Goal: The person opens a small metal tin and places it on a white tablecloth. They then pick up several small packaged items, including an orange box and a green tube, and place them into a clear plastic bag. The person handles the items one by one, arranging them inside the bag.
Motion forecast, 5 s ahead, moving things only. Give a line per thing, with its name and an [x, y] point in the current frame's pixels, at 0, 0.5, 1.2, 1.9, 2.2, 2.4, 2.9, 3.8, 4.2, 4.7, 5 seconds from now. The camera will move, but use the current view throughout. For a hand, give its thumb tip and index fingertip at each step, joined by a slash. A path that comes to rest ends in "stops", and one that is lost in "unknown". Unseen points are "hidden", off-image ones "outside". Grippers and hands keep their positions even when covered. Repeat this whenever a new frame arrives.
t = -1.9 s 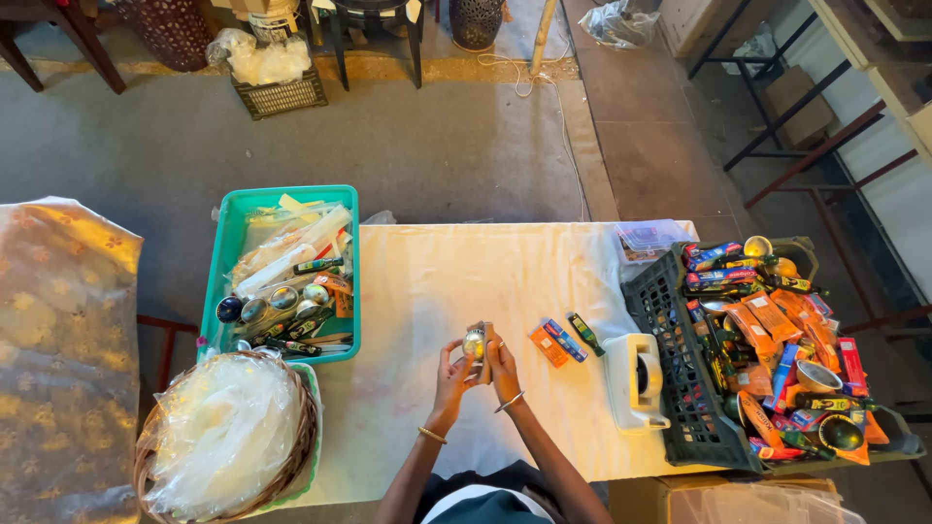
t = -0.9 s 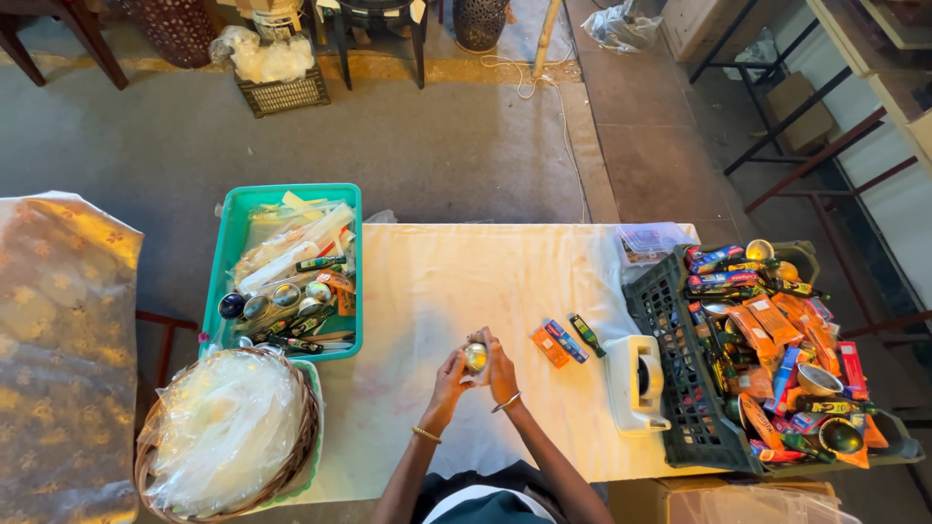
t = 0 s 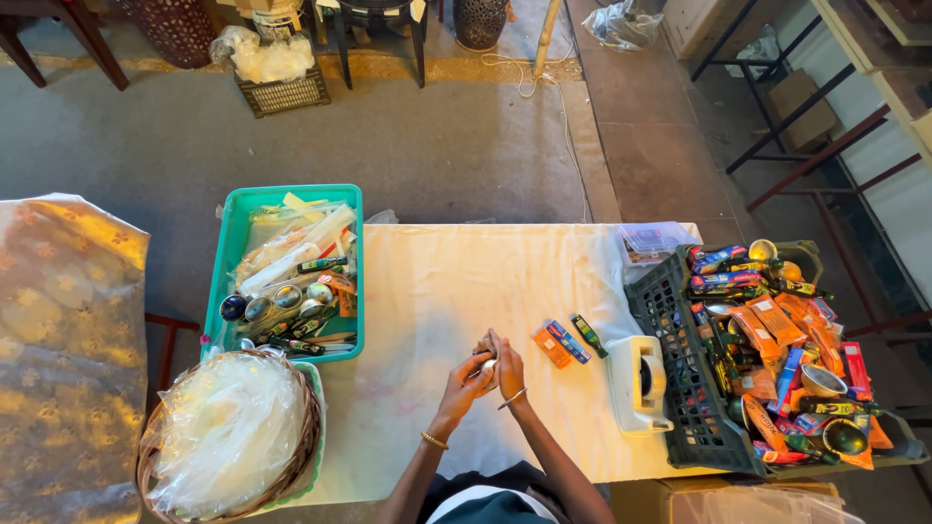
small brown wiping cloth: [486, 345] hidden hidden hidden [476, 337] [470, 341] [475, 344] [479, 342] [441, 364] [465, 343] [461, 349]
left hand: [488, 368]/[492, 355] [455, 360]/[468, 355] [461, 355]/[473, 370] [463, 360]/[468, 373] [481, 364]/[474, 340] [464, 354]/[472, 357] [477, 363]/[469, 342] [480, 369]/[475, 347] [455, 363]/[457, 351] [457, 352]/[462, 352] [469, 360]/[473, 355]
right hand: [507, 338]/[487, 330] [455, 363]/[448, 345] [456, 361]/[448, 343] [455, 365]/[448, 343] [495, 340]/[479, 329] [473, 351]/[469, 333] [496, 338]/[468, 338] [496, 340]/[477, 338] [443, 372]/[438, 350] [469, 354]/[471, 336] [470, 352]/[468, 329]

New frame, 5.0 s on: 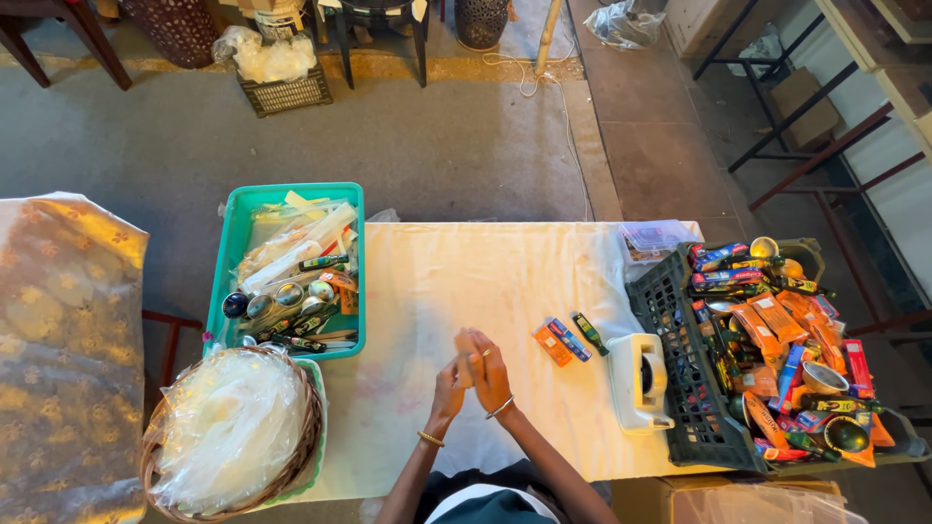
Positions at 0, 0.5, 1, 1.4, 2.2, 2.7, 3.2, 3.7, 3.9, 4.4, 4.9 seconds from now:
small brown wiping cloth: [465, 349] [449, 362] [473, 344] [473, 351] [482, 340] [492, 346] [448, 365] [487, 345] [475, 351] [479, 344] [469, 349]
left hand: [472, 360]/[475, 355] [467, 365]/[470, 351] [477, 355]/[477, 357] [477, 368]/[482, 358] [487, 373]/[481, 346] [489, 368]/[480, 347] [466, 362]/[463, 343] [482, 378]/[487, 356] [483, 381]/[481, 374] [485, 381]/[482, 356] [483, 375]/[481, 374]
right hand: [473, 352]/[471, 330] [453, 371]/[450, 347] [479, 352]/[479, 331] [481, 349]/[474, 334] [493, 341]/[482, 339] [497, 340]/[486, 342] [456, 369]/[451, 344] [503, 339]/[482, 351] [483, 351]/[484, 340] [494, 342]/[477, 342] [475, 354]/[478, 335]

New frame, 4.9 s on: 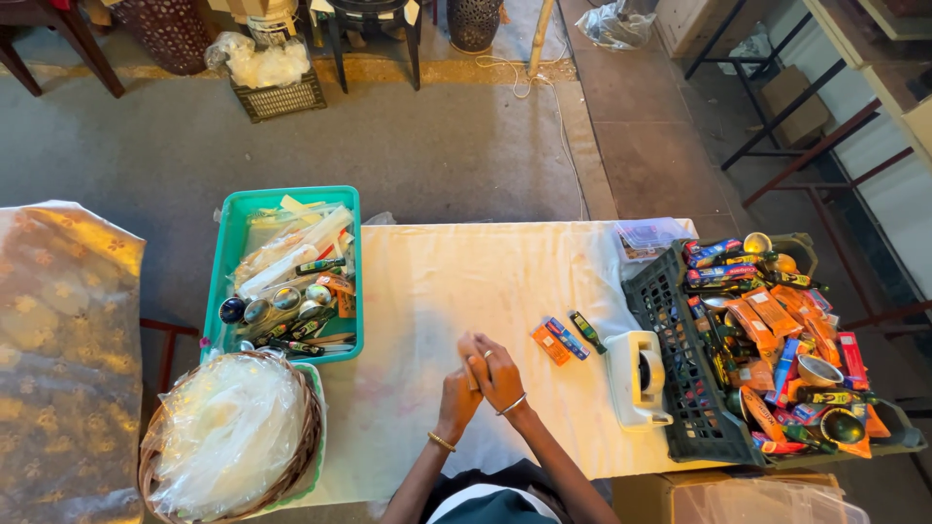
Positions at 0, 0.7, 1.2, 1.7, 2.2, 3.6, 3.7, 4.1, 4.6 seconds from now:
small shiny metal tin: hidden hidden [482, 376] [483, 373] [485, 371] [487, 355] [478, 354] hidden hidden
small brown wiping cloth: [467, 351] [477, 348] [477, 348] [461, 349] [482, 350] [493, 340] [487, 339] [465, 368] [467, 355]
left hand: [482, 377]/[479, 376] [479, 380]/[480, 368] [487, 385]/[484, 361] [471, 372]/[469, 361] [493, 383]/[483, 356] [486, 364]/[491, 359] [473, 356]/[485, 354] [471, 370]/[482, 373] [463, 364]/[472, 350]
right hand: [474, 357]/[477, 338] [483, 352]/[483, 339] [493, 338]/[471, 348] [471, 356]/[466, 338] [500, 337]/[475, 343] [503, 334]/[492, 324] [497, 340]/[493, 324] [473, 354]/[466, 350] [476, 350]/[477, 335]

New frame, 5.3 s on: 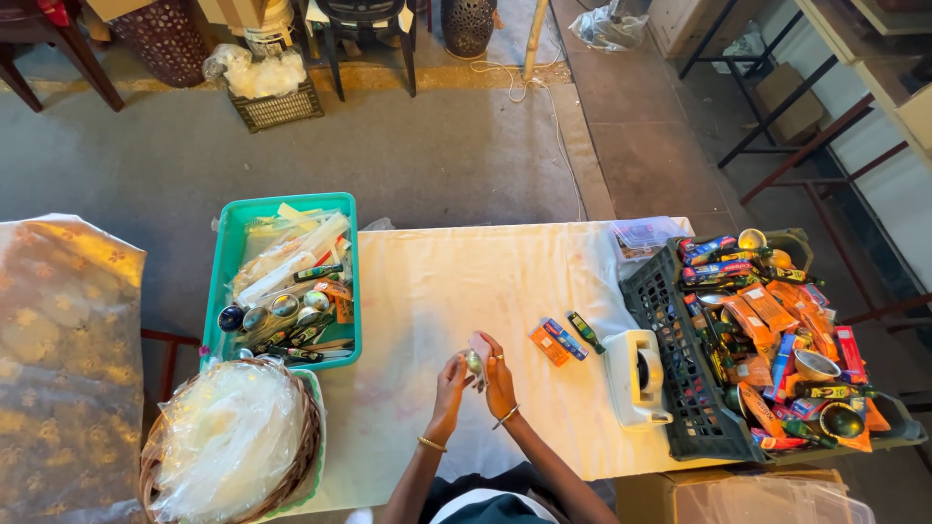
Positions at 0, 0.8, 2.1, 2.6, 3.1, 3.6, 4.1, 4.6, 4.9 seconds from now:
small shiny metal tin: [473, 362] hidden [476, 369] [465, 389] [465, 386] [465, 383] [465, 379] [476, 373] [468, 381]
left hand: [461, 358]/[471, 351] [485, 375]/[488, 362] [484, 377]/[475, 358] [481, 385]/[454, 348] [497, 386]/[491, 363] [486, 385]/[484, 370] [481, 376]/[475, 362] [492, 375]/[487, 355] [456, 355]/[467, 344]
right hand: [494, 354]/[482, 334] [485, 365]/[486, 334] [492, 350]/[501, 351] [469, 358]/[464, 355] [504, 344]/[493, 350] [500, 345]/[476, 353] [478, 358]/[483, 341] [494, 350]/[470, 357] [464, 366]/[473, 347]

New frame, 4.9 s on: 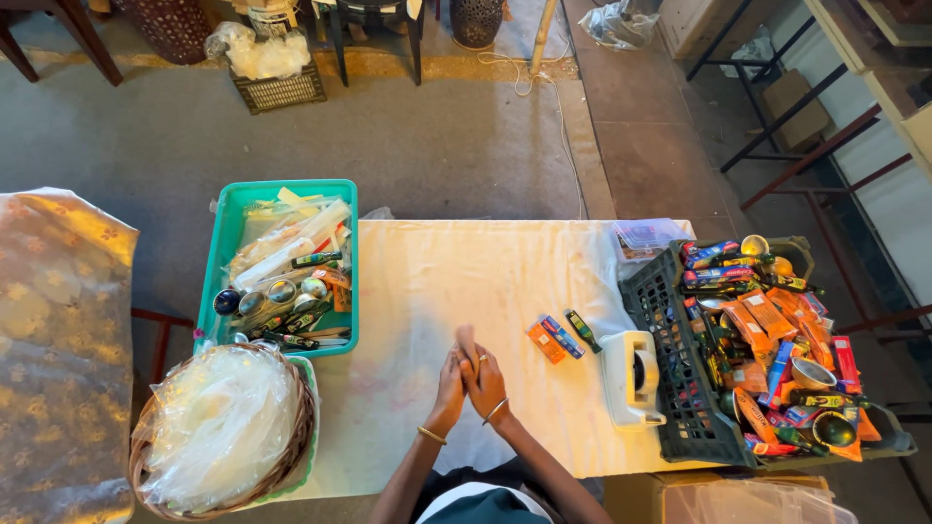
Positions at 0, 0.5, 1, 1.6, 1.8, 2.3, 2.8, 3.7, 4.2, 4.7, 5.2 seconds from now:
small shiny metal tin: [467, 376] [454, 386] [415, 350] [427, 376] stops
small orange packet: [546, 344] [546, 344] [530, 336] [499, 371] [491, 374] [485, 370] [482, 376] [476, 386] [468, 392] [466, 392] [472, 385]
small brown wiping cloth: [466, 344] [533, 333] [525, 343] [492, 359] [495, 365] [473, 345] [477, 350] [480, 352] [475, 367] stops
left hand: [454, 349]/[465, 338] [468, 389]/[453, 372] [425, 359]/[404, 331] [483, 362]/[493, 365] [468, 359]/[475, 359] [452, 351]/[484, 342] [453, 350]/[470, 366] [451, 340]/[483, 349] [464, 340]/[469, 360] [462, 345]/[471, 362] [469, 344]/[473, 366]
right hand: [463, 361]/[472, 342] [532, 337]/[540, 343] [533, 357]/[543, 332] [489, 370]/[498, 360] [491, 372]/[501, 364] [476, 356]/[473, 341] [472, 365]/[474, 339] [485, 351]/[485, 333] [476, 369]/[478, 344] stops

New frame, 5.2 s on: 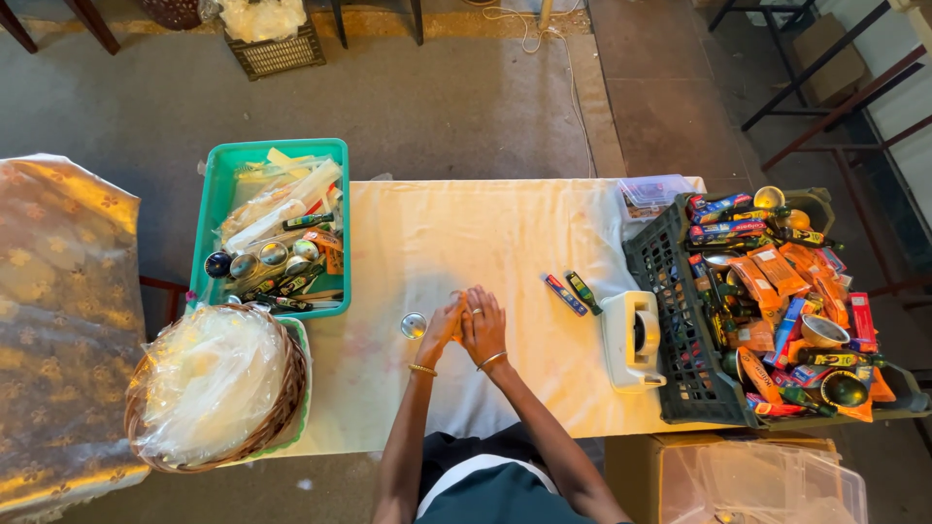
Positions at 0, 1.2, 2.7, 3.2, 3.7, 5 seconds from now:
small orange packet: [456, 326] [443, 294] hidden hidden [463, 316] [473, 314]
small brown wiping cloth: [465, 310] [456, 315] [469, 295] [468, 302] [477, 305] [493, 301]
left hand: [461, 295]/[466, 318] [431, 292]/[439, 284] [448, 282]/[469, 291] [446, 281]/[485, 288] [458, 283]/[479, 293] [452, 281]/[491, 293]
right hand: [464, 314]/[468, 290] [464, 322]/[463, 303] [467, 313]/[468, 291] [459, 323]/[458, 297] [478, 310]/[477, 289] [489, 306]/[499, 285]

